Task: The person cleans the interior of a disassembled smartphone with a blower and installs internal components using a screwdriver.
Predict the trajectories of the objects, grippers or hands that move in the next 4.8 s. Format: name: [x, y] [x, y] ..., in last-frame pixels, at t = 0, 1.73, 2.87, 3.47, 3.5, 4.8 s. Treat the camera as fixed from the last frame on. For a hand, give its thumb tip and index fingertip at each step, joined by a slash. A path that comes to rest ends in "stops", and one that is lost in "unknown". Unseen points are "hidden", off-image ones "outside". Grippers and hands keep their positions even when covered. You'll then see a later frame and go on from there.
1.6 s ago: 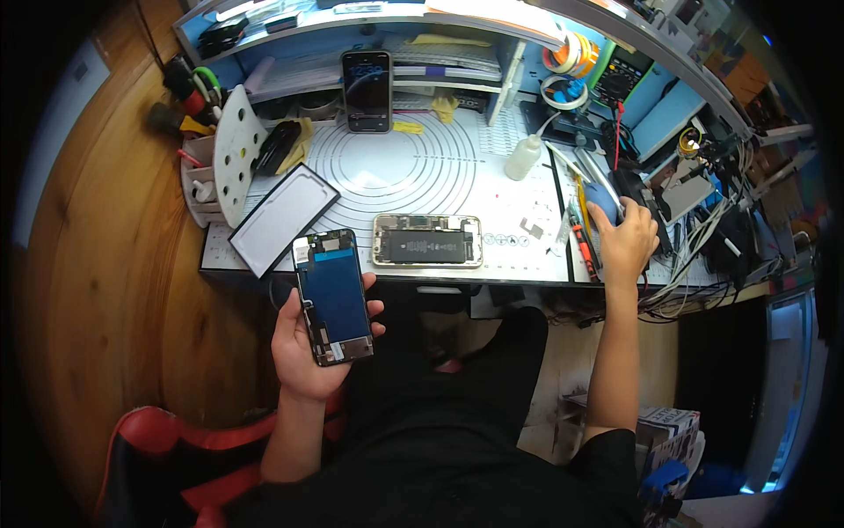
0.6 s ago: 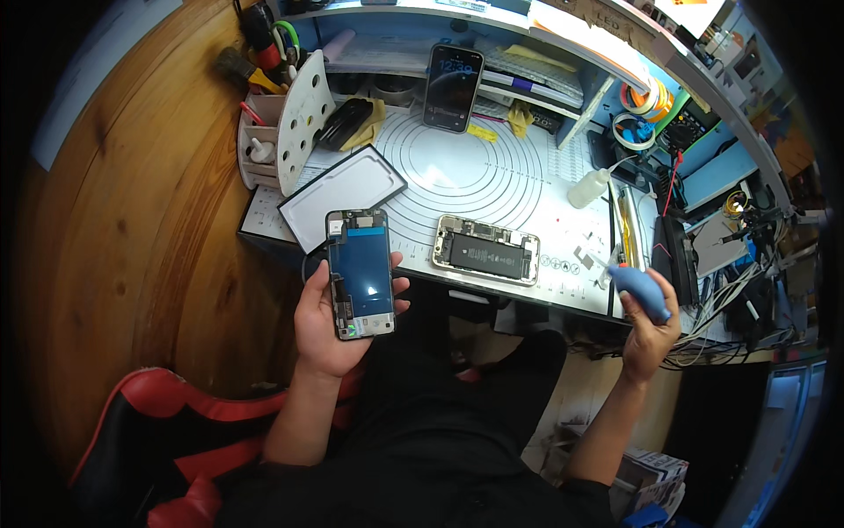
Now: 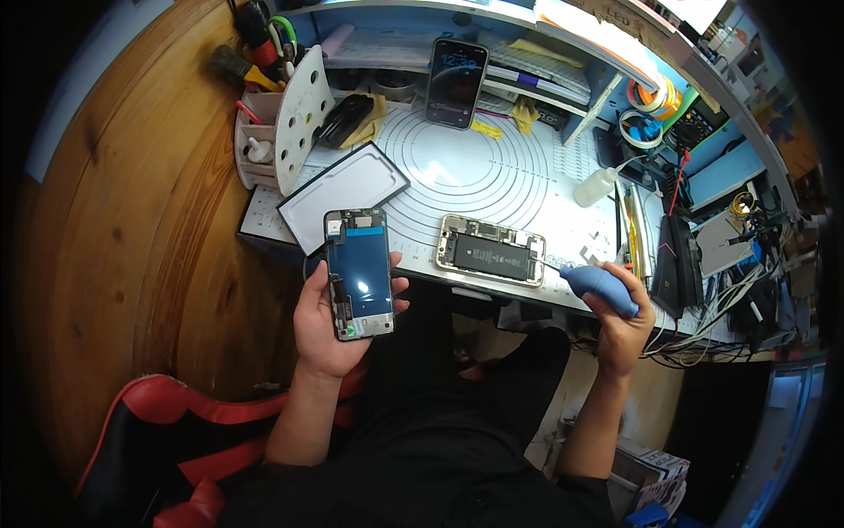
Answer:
blue rubber air blower: [600, 288] [520, 265] [580, 243] [494, 249] [493, 249] [614, 244]
right hand: [582, 295]/[605, 268] [501, 274]/[515, 248] [560, 247]/[570, 220] [501, 281]/[475, 223] [500, 281]/[475, 223] [590, 241]/[602, 220]

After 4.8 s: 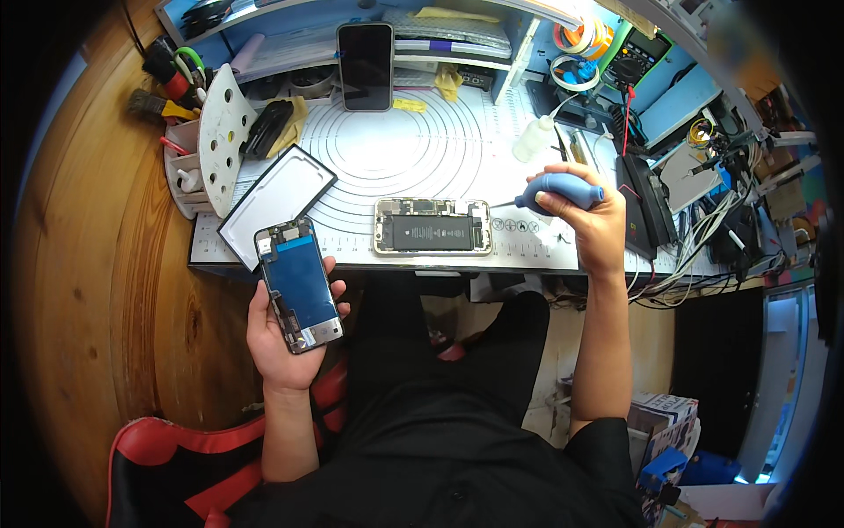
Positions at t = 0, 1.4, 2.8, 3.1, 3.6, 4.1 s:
phone screen assembly with blue backing: [298, 285] [305, 288] [354, 278] [394, 270] [389, 279] [388, 253]
blue rubber air blower: [561, 194] [454, 206] [621, 191] [621, 189] [621, 189] [670, 210]
left hand: [259, 282]/[303, 250] [263, 283]/[313, 254] [307, 264]/[367, 239] [352, 263]/[411, 245] [347, 263]/[409, 245] [349, 234]/[407, 217]
right hand: [536, 196]/[545, 172] [429, 217]/[433, 189] [618, 202]/[644, 185] [409, 339]/[405, 279] [554, 224]/[567, 205] [653, 200]/[678, 192]

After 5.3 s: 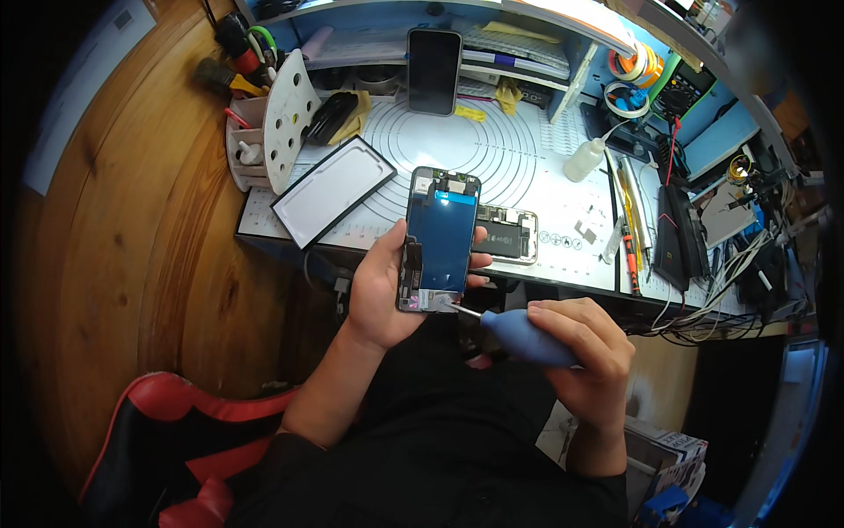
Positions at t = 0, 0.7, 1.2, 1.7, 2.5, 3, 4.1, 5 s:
phone screen assembly with blue backing: [438, 242] [440, 257] [447, 266] [430, 244] [419, 257] [457, 270] [487, 190] [489, 195]
blue rubber air blower: [530, 337] [580, 264] [561, 259] [505, 346] [661, 212] stops
left hand: [401, 218]/[462, 212] [400, 234]/[466, 228] [410, 244]/[473, 243] [385, 221]/[454, 216] [372, 234]/[441, 222] [430, 273]/[475, 236] [449, 196]/[461, 178] [453, 194]/[463, 179]
right hand: [531, 344]/[534, 313] [571, 273]/[592, 240] [557, 267]/[569, 231] [522, 354]/[511, 319] [648, 204]/[681, 199] [479, 305]/[471, 294] [522, 204]/[519, 181] [514, 248]/[496, 222]

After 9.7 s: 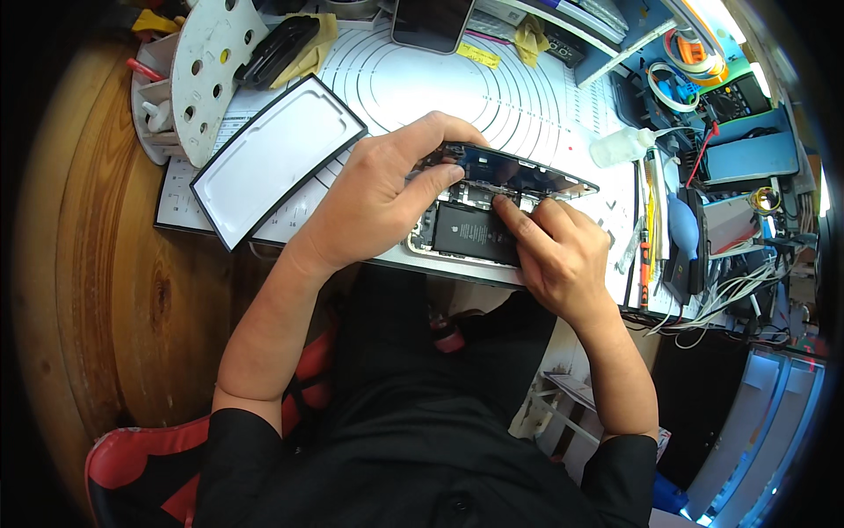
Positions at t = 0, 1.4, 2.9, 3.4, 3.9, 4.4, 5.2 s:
left hand: [452, 173]/[475, 148] [450, 171]/[489, 139] [453, 173]/[494, 140] [451, 173]/[494, 141] [456, 173]/[495, 141] [446, 174]/[485, 140] [444, 171]/[481, 139]

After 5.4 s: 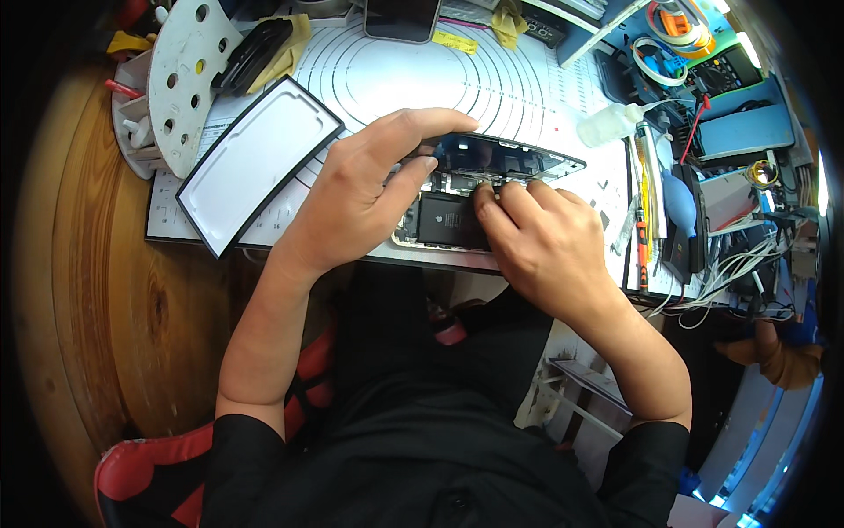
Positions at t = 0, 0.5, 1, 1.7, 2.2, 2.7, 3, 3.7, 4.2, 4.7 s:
left hand: [425, 161]/[460, 127] [424, 163]/[458, 128] [423, 165]/[458, 127] [436, 183]/[474, 118] [438, 189]/[473, 124] [439, 191]/[474, 126] [439, 189]/[475, 124] [436, 184]/[476, 123] [435, 183]/[476, 121] [419, 168]/[472, 120]
right hand: [501, 231]/[489, 195] [514, 229]/[493, 184] [501, 233]/[486, 188] [503, 232]/[491, 193] [491, 217]/[487, 194] [482, 232]/[471, 197] stops

